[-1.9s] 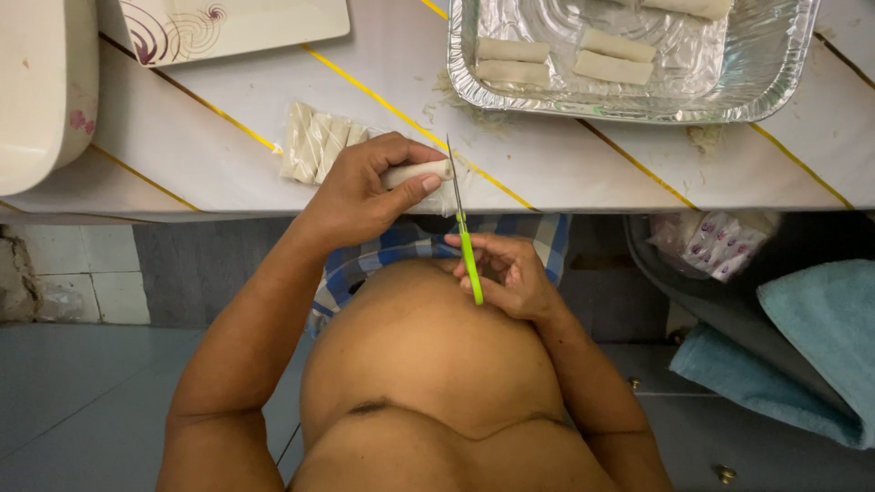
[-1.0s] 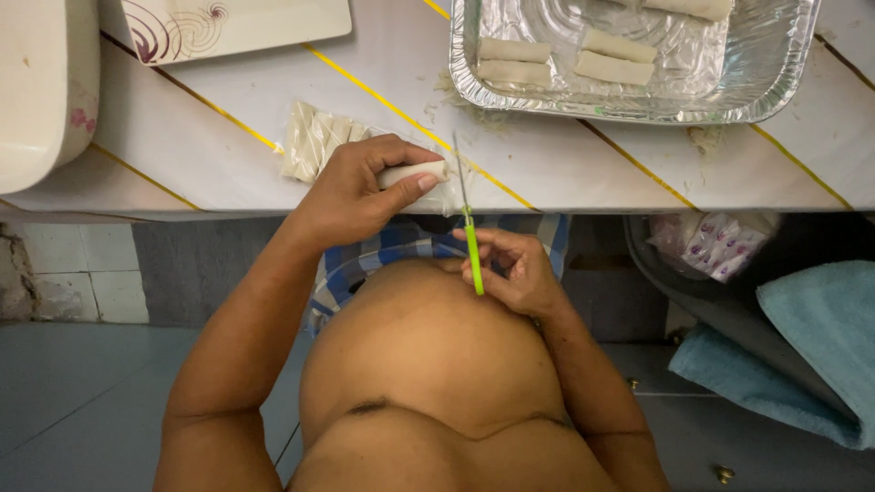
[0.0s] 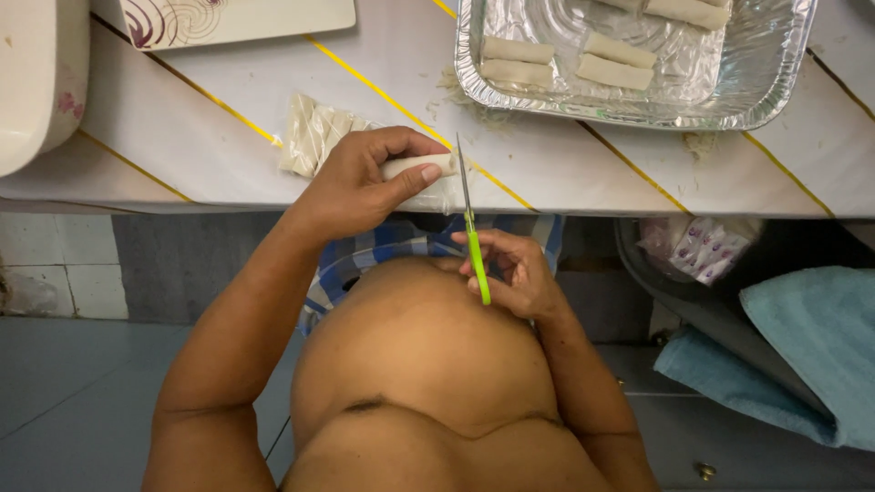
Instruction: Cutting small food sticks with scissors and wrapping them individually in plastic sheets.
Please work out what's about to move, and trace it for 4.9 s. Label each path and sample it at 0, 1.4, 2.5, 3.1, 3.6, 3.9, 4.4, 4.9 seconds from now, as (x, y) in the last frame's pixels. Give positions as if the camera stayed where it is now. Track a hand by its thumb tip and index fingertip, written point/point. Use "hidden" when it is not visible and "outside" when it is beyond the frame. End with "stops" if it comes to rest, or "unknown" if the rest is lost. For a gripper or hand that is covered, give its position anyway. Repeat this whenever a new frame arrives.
green-handled scissors: (470, 221) (469, 217) (478, 210) (518, 186) (486, 217) (479, 218) (464, 222) (460, 223)
left hand: (439, 166)/(447, 154) (444, 173)/(452, 164) (442, 168)/(447, 156) (426, 147)/(429, 140) (437, 161)/(432, 136) (441, 175)/(440, 145) (447, 181)/(447, 151) (446, 186)/(445, 156)
right hand: (466, 286)/(456, 238) (464, 270)/(461, 234) (466, 267)/(471, 226) (528, 236)/(538, 200) (482, 279)/(476, 239) (478, 284)/(465, 242) (456, 287)/(453, 238) (454, 285)/(453, 239)

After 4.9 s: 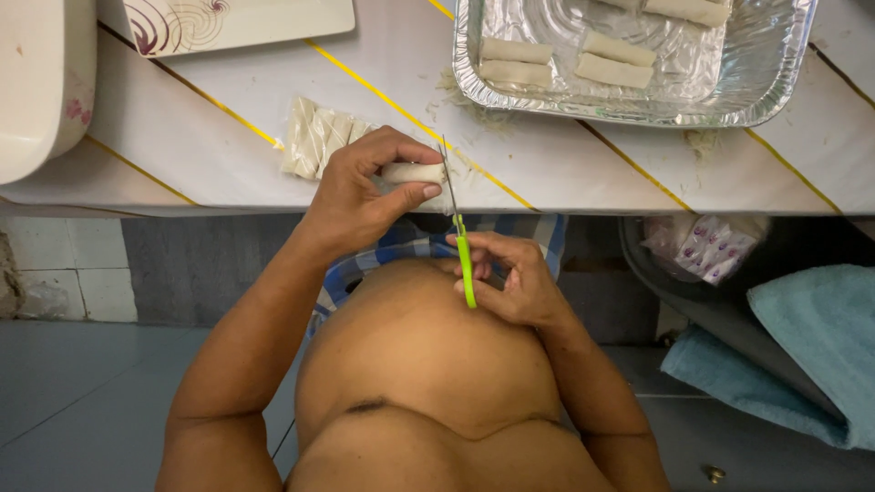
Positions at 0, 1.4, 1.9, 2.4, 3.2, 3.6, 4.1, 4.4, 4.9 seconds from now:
green-handled scissors: (458, 224) (462, 225) (536, 173) (582, 147) stops
white spring roll: (412, 172) (410, 179) (415, 176) (415, 179) (439, 208) (464, 205) (503, 185) (497, 184) (449, 200)
clear plastic bag of spring rolls: (342, 141) (342, 141) (342, 141) (342, 141) (342, 141) (342, 141) (342, 141) (366, 151) (339, 161)
left hand: (442, 187)/(441, 157) (437, 187)/(439, 165) (437, 185)/(442, 166) (424, 177)/(427, 169) (449, 200)/(437, 186) (471, 218)/(454, 188) (462, 202)/(426, 199) (431, 196)/(420, 199) (396, 207)/(390, 207)
right hand: (452, 285)/(452, 240) (458, 280)/(458, 243) (554, 219)/(573, 194) (614, 170)/(606, 149) (435, 256)/(458, 191) (462, 230)/(479, 197) (502, 204)/(516, 176) (496, 202)/(507, 173) (450, 216)/(455, 188)

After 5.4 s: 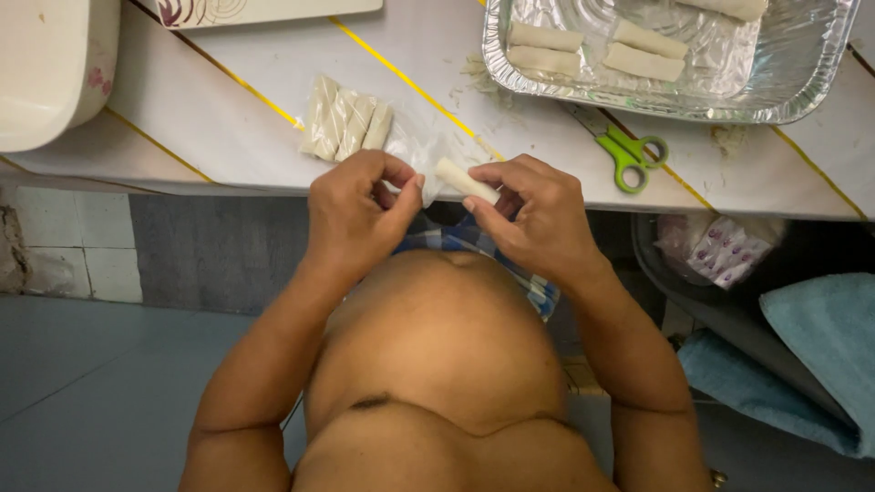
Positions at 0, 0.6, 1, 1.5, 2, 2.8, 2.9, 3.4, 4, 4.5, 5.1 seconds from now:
white spring roll: (468, 183) (458, 182) (443, 173) (463, 172) (451, 173) (425, 164) (422, 164) (404, 164) (403, 170) (391, 177) (393, 179)
clear plastic bag of spring rolls: (375, 130) (363, 136) (356, 128) (352, 117) (347, 118) (343, 122) (343, 123) (342, 138) (335, 149) (328, 158) (325, 166)
left hand: (416, 182)/(409, 182) (440, 196)/(437, 196) (441, 195)/(438, 191) (439, 196)/(427, 187) (440, 201)/(440, 198) (441, 207)/(441, 204) (446, 208)/(443, 205) (458, 229)/(458, 228) (457, 241)/(456, 237) (452, 243)/(452, 240) (457, 255)/(457, 252)
right hand: (471, 199)/(471, 171) (462, 197)/(462, 173) (452, 189)/(449, 166) (467, 188)/(468, 161) (455, 182)/(455, 162) (449, 193)/(443, 166) (452, 194)/(442, 165) (414, 189)/(430, 140) (418, 198)/(411, 163) (390, 201)/(408, 156) (395, 208)/(414, 152)

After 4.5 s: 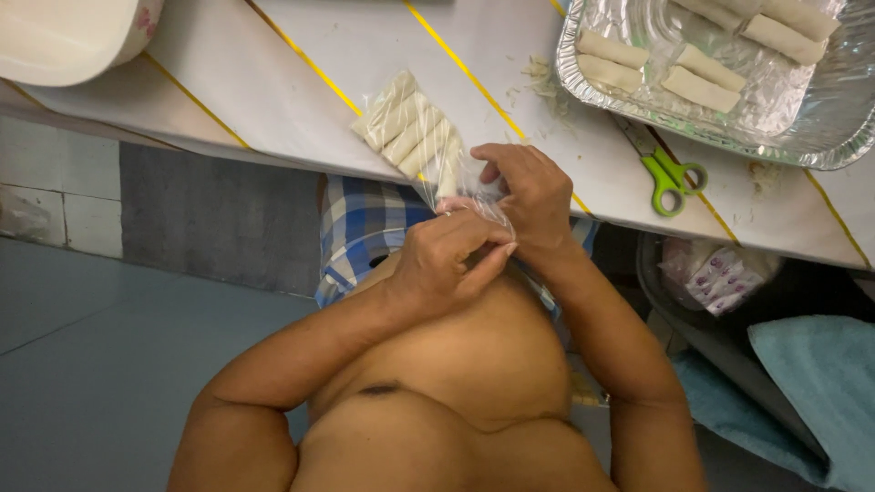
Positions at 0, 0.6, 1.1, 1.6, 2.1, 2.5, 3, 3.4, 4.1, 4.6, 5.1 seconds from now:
white spring roll: (450, 172) (452, 174) (449, 172) (441, 170) (441, 161) (447, 161) (446, 150) (444, 154) (444, 146) (440, 149) (438, 156)
left hand: (512, 248)/(511, 244) (513, 260)/(514, 257) (509, 251)/(510, 248) (518, 262)/(518, 259) (506, 264)/(504, 258) (419, 223)/(443, 108) (437, 198)/(461, 118) (434, 197)/(446, 109) (408, 201)/(403, 93) (481, 233)/(462, 194) (493, 240)/(479, 207)
right hand: (445, 196)/(471, 153) (448, 204)/(480, 150) (460, 210)/(470, 170) (443, 191)/(476, 160) (461, 171)/(476, 163) (464, 162)/(484, 156) (451, 159)/(481, 155) (460, 154)/(487, 156) (479, 167)/(514, 120) (456, 173)/(481, 182) (468, 175)/(491, 186)

